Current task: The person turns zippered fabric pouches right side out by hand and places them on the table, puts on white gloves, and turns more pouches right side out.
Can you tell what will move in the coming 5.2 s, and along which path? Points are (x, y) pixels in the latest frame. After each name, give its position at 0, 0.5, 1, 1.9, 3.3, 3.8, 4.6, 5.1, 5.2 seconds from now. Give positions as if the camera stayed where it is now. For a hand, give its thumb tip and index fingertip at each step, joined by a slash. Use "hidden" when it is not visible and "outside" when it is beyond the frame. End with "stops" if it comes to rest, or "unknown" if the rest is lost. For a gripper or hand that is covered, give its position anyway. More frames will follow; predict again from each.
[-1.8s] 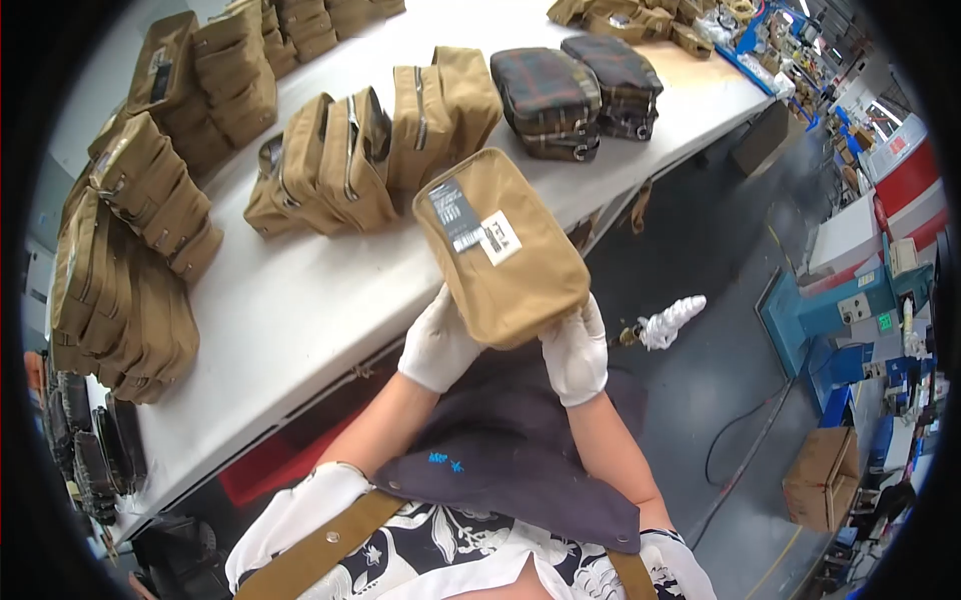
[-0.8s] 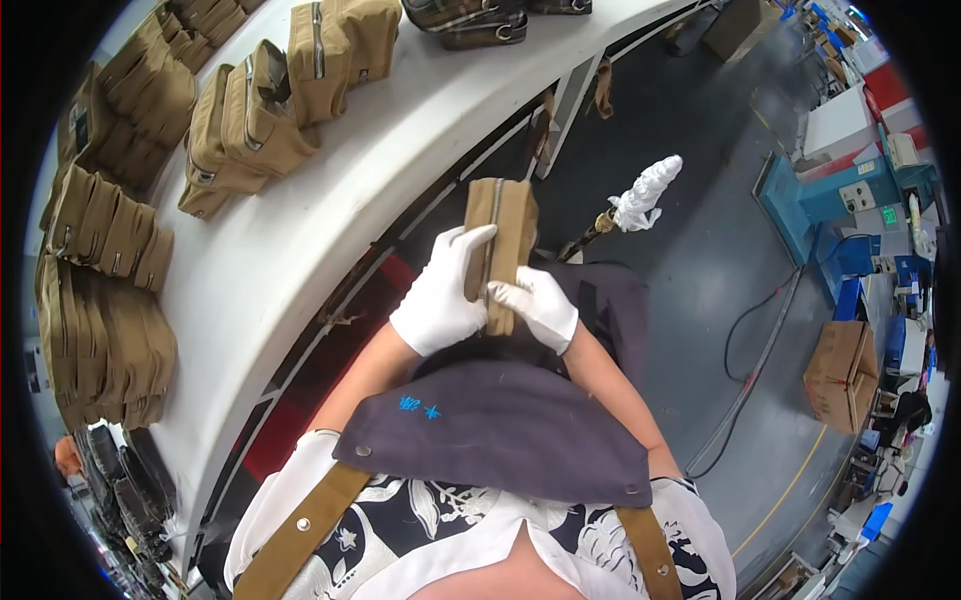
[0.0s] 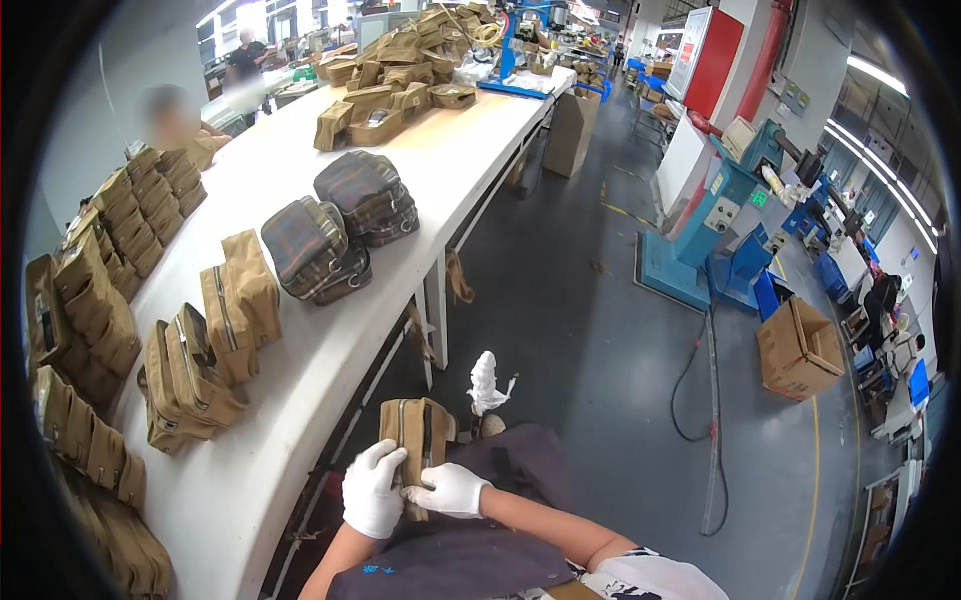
zippered pouch, plaid with tan lining: (414, 442) (430, 452) (410, 465) (406, 467) (511, 419) (485, 392) (484, 391) (485, 381) (490, 377)
left hand: (396, 479)/(401, 445) (399, 482)/(387, 431) (388, 484)/(382, 451) (360, 458)/(361, 429) (482, 417)/(492, 381) (457, 368)/(475, 333) (480, 355)/(486, 340) (464, 353)/(446, 325) (455, 350)/(466, 334)
right hand: (406, 494)/(432, 494) (404, 507)/(429, 503) (413, 517)/(420, 512) (443, 512)/(443, 513) (527, 375)/(529, 352) (481, 346)/(461, 340) (494, 351)/(473, 342) (494, 350)/(481, 328) (503, 338)/(497, 306)

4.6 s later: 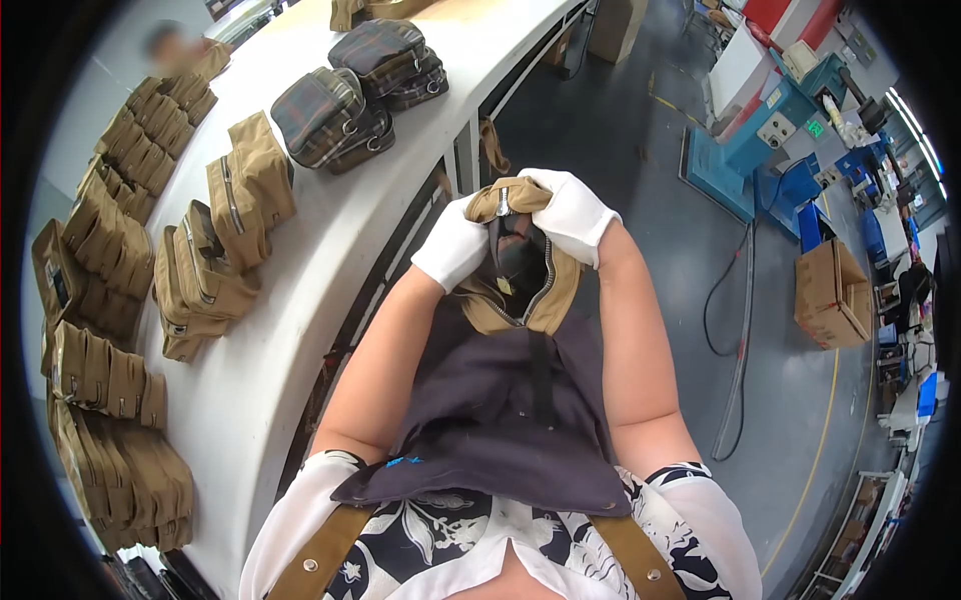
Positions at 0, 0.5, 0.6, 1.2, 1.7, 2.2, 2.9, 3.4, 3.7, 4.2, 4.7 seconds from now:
zippered pouch, plaid with tan lining: (515, 258) (517, 246) (523, 239) (521, 276) (514, 260) (516, 259) (512, 244) (517, 249) (523, 249) (517, 253) (508, 233)
left hand: (512, 216)/(521, 200) (493, 212)/(473, 178) (481, 205)/(495, 184) (494, 241)/(509, 221) (485, 210)/(496, 202) (490, 196)/(497, 190) (501, 199)/(505, 196) (518, 215)/(516, 208) (517, 226)/(508, 217) (483, 265)/(483, 253) (490, 344)/(458, 238)
right hand: (529, 213)/(505, 201) (529, 211)/(515, 185) (540, 195)/(534, 156) (513, 220)/(500, 216) (513, 197)/(509, 185) (523, 198)/(513, 189) (537, 194)/(522, 169) (536, 205)/(523, 182) (546, 206)/(553, 166) (545, 270)/(547, 259) (541, 250)/(552, 190)

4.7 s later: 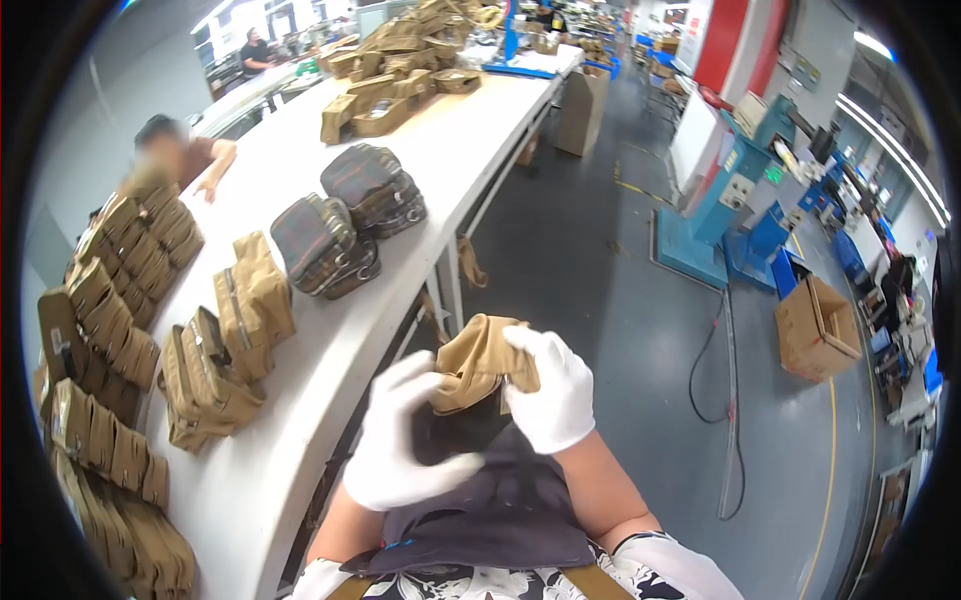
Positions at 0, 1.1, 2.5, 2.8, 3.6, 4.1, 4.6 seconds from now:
zippered pouch, plaid with tan lining: (480, 367) (485, 508) (489, 381) (489, 383) (504, 382) stops
left hand: (472, 456)/(441, 379) (460, 486)/(467, 490) (464, 318)/(477, 330) (464, 321)/(477, 327) (469, 290)/(483, 316) (477, 302)/(487, 325) (470, 301)/(484, 333)
right hand: (510, 377)/(513, 332) (500, 490)/(486, 480) (503, 330)/(488, 326) (484, 302)/(468, 305) (515, 294)/(504, 295) (505, 301)/(494, 305) (557, 336)/(538, 315)

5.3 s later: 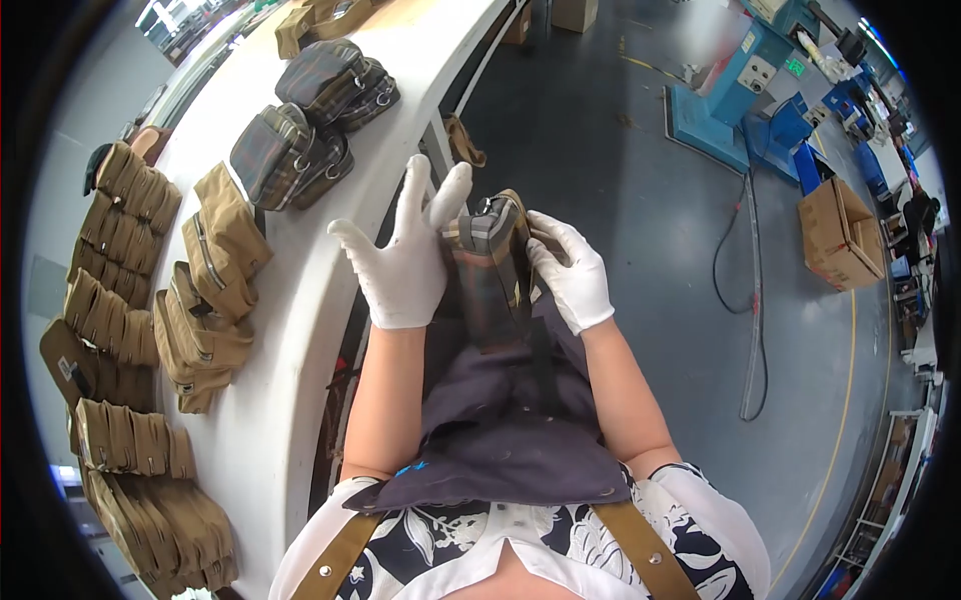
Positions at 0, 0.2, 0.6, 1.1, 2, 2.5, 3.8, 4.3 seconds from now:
zippered pouch, plaid with tan lining: (493, 270) (489, 276) (496, 272) (503, 278) (505, 266) (474, 277) (469, 278) (468, 262)
left hand: (326, 229)/(431, 160) (326, 235)/(439, 163) (505, 264)/(458, 172) (488, 271)/(495, 213) (490, 235)/(488, 208) (429, 250)/(436, 224) (378, 232)/(399, 220) (439, 236)/(462, 225)
right hand: (531, 247)/(532, 217) (529, 245)/(528, 220) (529, 252)/(516, 220) (542, 237)/(537, 204) (552, 193)/(537, 201) (507, 202)/(487, 209) (550, 260)/(522, 259) (482, 192)/(465, 192)

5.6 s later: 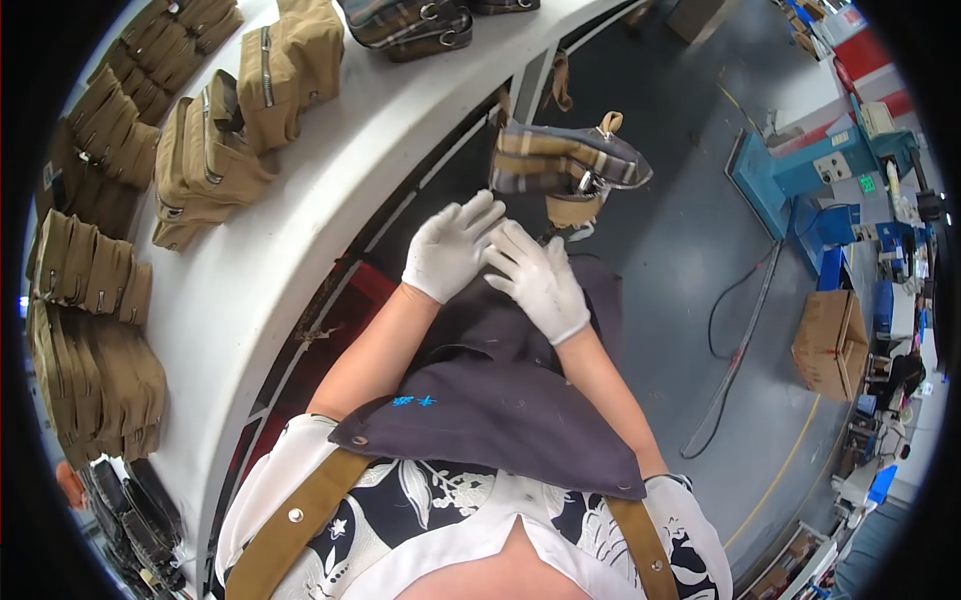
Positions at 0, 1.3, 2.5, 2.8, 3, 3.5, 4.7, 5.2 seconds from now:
zippered pouch, plaid with tan lining: (568, 162) (598, 151) (582, 174) (557, 196) (557, 184) (561, 188) (542, 170) (551, 179)
left hand: (448, 205)/(489, 197) (559, 154)/(571, 90) (606, 136)/(589, 91) (558, 142)/(550, 132) (550, 106)/(550, 109) (554, 137)/(556, 123) (510, 105)/(522, 112) (545, 141)/(567, 147)
right hand: (562, 238)/(504, 228) (649, 207)/(631, 187) (657, 176)/(637, 172) (635, 174)/(617, 184) (640, 154)/(633, 176) (634, 183)/(630, 191) (637, 116)/(624, 136) (625, 109)/(610, 124)

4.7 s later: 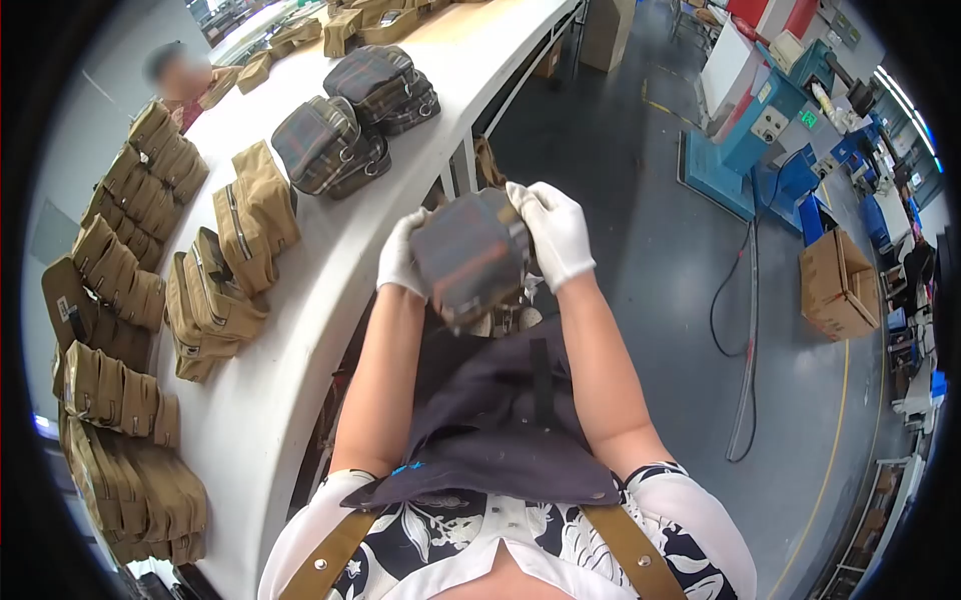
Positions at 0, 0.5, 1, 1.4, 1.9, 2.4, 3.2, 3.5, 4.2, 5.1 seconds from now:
zippered pouch, plaid with tan lining: (471, 258) (486, 261) (484, 267) (495, 233) (493, 248) (493, 254) (481, 281) (492, 297) (334, 291) (303, 74)
left hand: (428, 215)/(440, 216) (472, 231)/(492, 229) (473, 236)/(486, 240) (474, 232)/(463, 225) (475, 259)/(467, 259) (479, 275)/(471, 270) (438, 200)/(460, 206) (440, 234)/(466, 235) (275, 280)/(280, 258) (285, 267)/(280, 255)
right hand: (514, 190)/(510, 211) (508, 186)/(500, 204) (518, 202)/(505, 207) (523, 185)/(517, 208) (525, 193)/(514, 202) (524, 210)/(509, 218) (535, 227)/(527, 246) (544, 245)/(533, 263) (371, 296)/(377, 291) (312, 46)/(321, 22)

